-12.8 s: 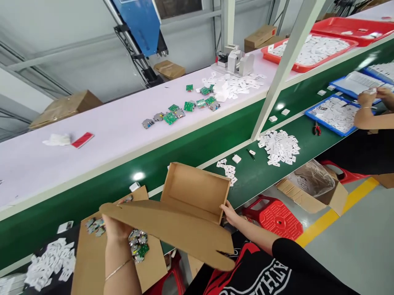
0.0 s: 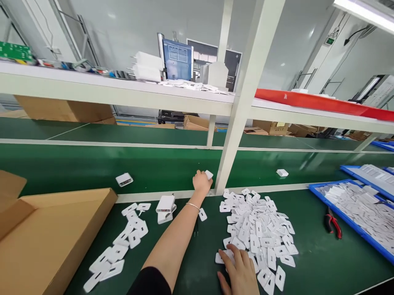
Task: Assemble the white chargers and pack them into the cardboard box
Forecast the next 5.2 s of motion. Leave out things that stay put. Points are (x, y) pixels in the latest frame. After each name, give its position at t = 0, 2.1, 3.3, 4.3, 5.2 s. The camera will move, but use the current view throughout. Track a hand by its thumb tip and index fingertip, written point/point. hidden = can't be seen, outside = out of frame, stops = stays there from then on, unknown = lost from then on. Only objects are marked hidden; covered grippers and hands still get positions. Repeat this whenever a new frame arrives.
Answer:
white charger: (208, 175) (140, 285) (161, 289) (177, 280) (173, 286)
white slotted cover plate: (223, 256) (183, 273) outside (172, 293) outside
left hand: (209, 178)/(206, 174) (157, 286)/(131, 266) (151, 290)/(164, 279) (166, 280)/(179, 259) (158, 289)/(173, 270)
right hand: (227, 266)/(219, 252) outside (172, 279)/(164, 273) (178, 281)/(179, 275) (176, 288)/(173, 280)

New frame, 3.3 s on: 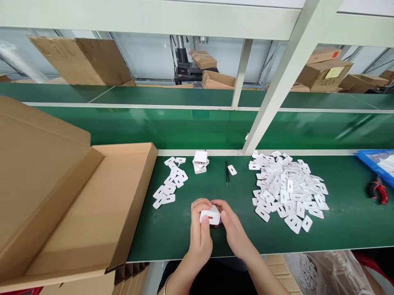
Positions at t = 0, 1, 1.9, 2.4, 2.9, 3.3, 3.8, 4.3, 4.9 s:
white charger: (211, 216) (220, 213) (217, 216) (222, 218) (212, 216) (194, 203) (179, 191) stops
white charger: (200, 157) (200, 157) (200, 157) (200, 157) (200, 157) (200, 157) (199, 158) (215, 192) (206, 205)
white charger: (202, 164) (202, 164) (202, 164) (202, 164) (202, 164) (202, 164) (201, 165) (208, 172) (220, 184)
white slotted cover plate: (210, 218) (219, 219) (217, 222) (221, 229) hidden hidden hidden hidden hidden
left hand: (204, 215)/(211, 210) (212, 211)/(219, 200) (208, 215)/(215, 206) (202, 213)/(217, 207) (210, 212)/(210, 198) (192, 207)/(194, 201) (178, 197)/(173, 183) (208, 200)/(217, 190) (201, 209)/(208, 200)
right hand: (219, 211)/(210, 206) (221, 213)/(220, 210) (221, 217)/(217, 212) (221, 223)/(220, 212) (211, 224)/(213, 204) (223, 200)/(223, 188) (200, 167)/(199, 151) (214, 199)/(209, 180) (239, 172)/(232, 164)

